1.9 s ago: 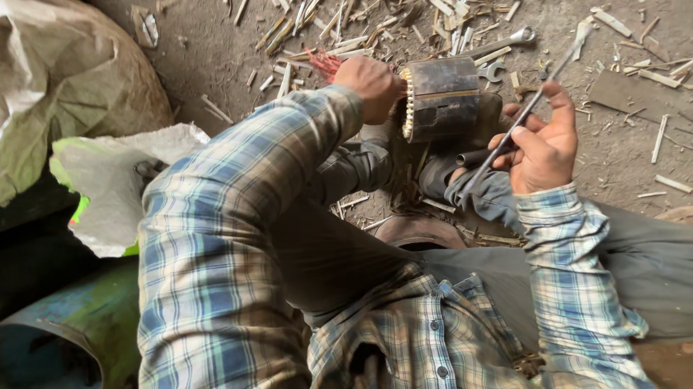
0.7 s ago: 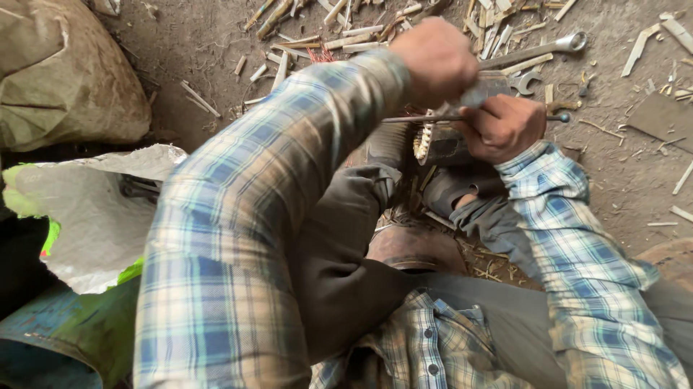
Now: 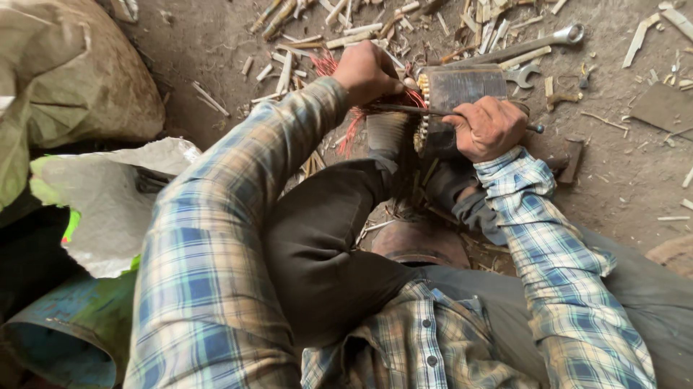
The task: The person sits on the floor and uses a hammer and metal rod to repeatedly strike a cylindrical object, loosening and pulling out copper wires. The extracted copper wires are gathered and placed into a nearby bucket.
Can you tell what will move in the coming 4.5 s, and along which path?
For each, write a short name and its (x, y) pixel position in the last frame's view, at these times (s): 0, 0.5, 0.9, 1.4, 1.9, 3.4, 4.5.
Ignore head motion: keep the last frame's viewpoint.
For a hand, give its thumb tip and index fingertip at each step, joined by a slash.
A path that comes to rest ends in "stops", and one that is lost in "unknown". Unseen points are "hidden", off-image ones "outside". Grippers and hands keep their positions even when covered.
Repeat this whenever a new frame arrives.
cylindrical motor stator: (460, 104) (456, 99) (452, 98) (447, 97) (454, 95) (457, 113) (450, 110)
long thin metal rod: (455, 115) (450, 114) (450, 107) (432, 112) (459, 113) hidden (441, 114)
thick bundle of copper wires: (363, 92) (352, 80) (363, 80) (366, 88) (348, 77) (346, 70) (367, 78)
left hand: (400, 86)/(394, 80) (364, 105)/(364, 104) (358, 107)/(352, 108) (435, 148)/(433, 142) (404, 99)/(427, 78) (416, 104)/(407, 80) (387, 93)/(387, 84)
right hand: (444, 114)/(460, 114) (440, 114)/(453, 114) (437, 101)/(450, 112) (422, 112)/(431, 107) (436, 127)/(442, 97) (482, 99)/(493, 55) (465, 102)/(465, 95)

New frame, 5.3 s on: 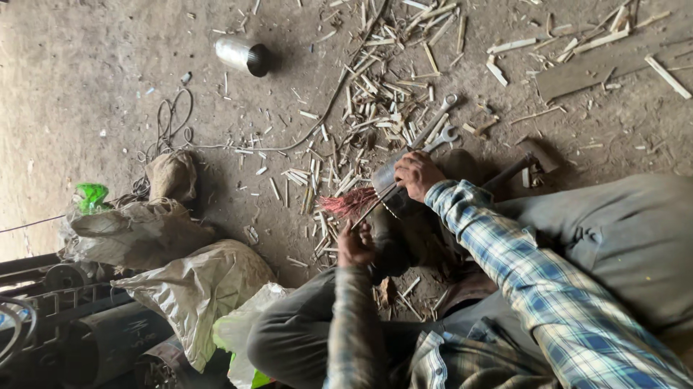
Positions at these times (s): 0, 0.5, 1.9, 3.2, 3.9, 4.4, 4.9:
long thin metal rod: (381, 199) (388, 195) (392, 185) hidden hidden hidden hidden
hammer: (511, 171) (511, 171) (511, 171) (507, 181) (421, 221) (410, 223) (391, 233)
thick bundle of copper wires: (346, 203) (346, 203) (341, 203) (329, 201) stops
left hand: (345, 214)/(360, 217) (418, 189)/(420, 182) (391, 190)/(388, 187) (375, 152)/(370, 156) (374, 154)/(373, 165) (363, 157)/(366, 165) (363, 155)/(364, 164)
right hand: (392, 179)/(391, 175) (396, 179)/(397, 174) (396, 185)/(396, 181) (506, 157)/(511, 161) (411, 219)/(414, 188) (402, 224)/(403, 194) (391, 231)/(391, 195)

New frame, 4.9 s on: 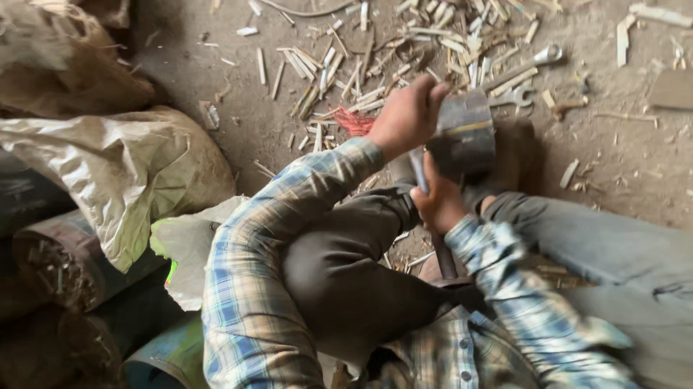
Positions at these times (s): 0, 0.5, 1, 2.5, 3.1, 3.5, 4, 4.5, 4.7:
long thin metal rod: hidden hidden hidden (501, 165) (284, 2) (357, 102) hidden hidden hidden
hammer: (429, 194) (480, 163) (505, 145) (572, 145) stops
thin bunch of copper wire strands: hidden hidden hidden (665, 149) (597, 160) outside (562, 254) outside outside
left hand: (447, 85)/(436, 96) (446, 81)/(436, 94) (415, 76)/(409, 97) outside outside (525, 175)/(622, 180) (534, 256)/(524, 241) (545, 236)/(604, 142) (523, 194)/(546, 112)
right hand: (423, 189)/(435, 144) (473, 150)/(498, 132) (479, 136)/(510, 103) (516, 195)/(497, 153) (536, 180)/(523, 178) (632, 222)/(601, 238) (594, 264)/(598, 268) outside outside

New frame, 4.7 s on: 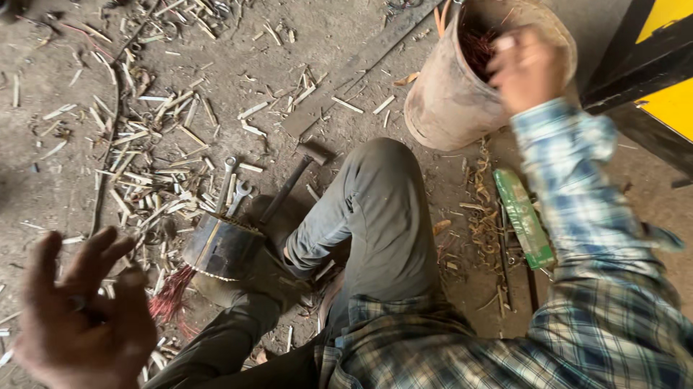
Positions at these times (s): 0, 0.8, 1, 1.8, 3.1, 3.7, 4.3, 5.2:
long thin metal rod: hidden hidden hidden (256, 190) (259, 223) (262, 230) (255, 232) (244, 234)
left hand: (130, 269)/(57, 244) (223, 213)/(168, 166) (223, 192)/(160, 162) (194, 308)/(183, 299) (208, 313)/(206, 310) (183, 305)/(165, 299) (208, 306)/(201, 305) (174, 302)/(180, 309)
right hand: (500, 45)/(495, 50) (299, 179)/(280, 158) (205, 226)/(204, 219) (266, 211)/(254, 202) (258, 219)/(250, 215) (258, 224)/(253, 220) (250, 223)/(244, 221) (235, 223)/(231, 225)

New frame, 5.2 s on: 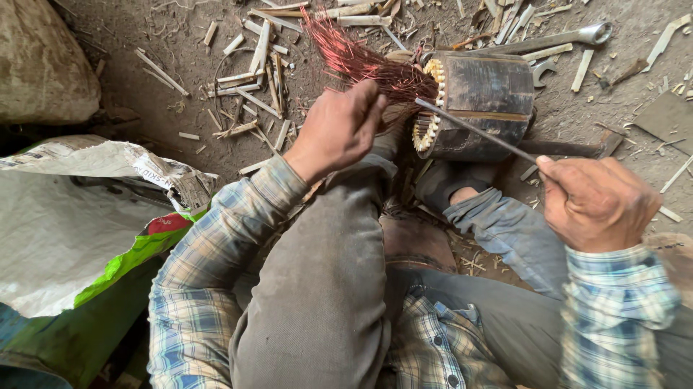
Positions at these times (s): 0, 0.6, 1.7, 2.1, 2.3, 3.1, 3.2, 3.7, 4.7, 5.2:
cylindrical motor stator: (476, 106) (476, 106) (476, 106) (476, 106) (476, 106) (462, 104) stops
long thin metal rod: (498, 142) (474, 100) (622, 75) (651, 65) stops
thick bundle of copper wires: (368, 67) (368, 67) (368, 67) (368, 67) (373, 64) (350, 57) (366, 66) (359, 69) stops
few long copper wire strands: hidden hidden hidden hidden hidden (464, 40) (464, 37) (475, 38) (466, 40) (500, 54)
left hand: (384, 101)/(372, 110) (360, 139)/(338, 129) (252, 43)/outside (547, 112)/(565, 102) (378, 94)/(377, 91) (402, 97)/(397, 90) (391, 109)/(397, 100) (371, 123)/(361, 119) (371, 124)/(372, 112) (193, 44)/(213, 49)
right hand: (546, 167)/(545, 165) (512, 96)/(513, 91) (649, 126)/(681, 80) outside (594, 84)/(589, 67) (476, 58)/(479, 53) (480, 57)/(480, 58) (489, 62)/(488, 58) (471, 47)/(478, 56) (478, 52)/(479, 56)

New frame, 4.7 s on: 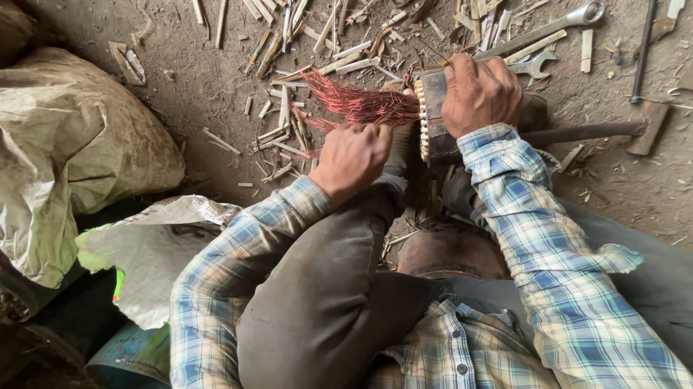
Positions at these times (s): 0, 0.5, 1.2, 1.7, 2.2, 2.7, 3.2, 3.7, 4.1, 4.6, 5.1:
cylindrical motor stator: (455, 115) (455, 114) (404, 90) (404, 90) (442, 114) (449, 115) (453, 112) (456, 112) (448, 111) (480, 147) (480, 147)
thick bundle of copper wires: (360, 104) (360, 104) (360, 104) (331, 92) (360, 99) (339, 94) (359, 97) (354, 112) stops
few long copper wire strands: (442, 58) (462, 64) (508, 78) (526, 110) (537, 132) (537, 131) (539, 130) (542, 132) (531, 125) outside outside
left hand: (375, 146)/(375, 136) (233, 117)/(248, 117) (435, 106)/(427, 108) (401, 116)/(406, 95) (392, 128)/(384, 124) (404, 112)/(388, 119) (394, 121)/(390, 124) (339, 130)/(344, 129) (68, 123)/(76, 144) (598, 183)/(615, 139) (619, 201)/(631, 178)
right hand: (448, 63)/(457, 68) (454, 66)/(457, 69) (484, 81)/(452, 82) (654, 32)/(632, 32) (465, 71)/(470, 72) (458, 71)/(463, 67) (456, 71)/(465, 69) (458, 69)/(465, 68) (456, 58)/(460, 58) outside/(662, 121) outside/(662, 161)

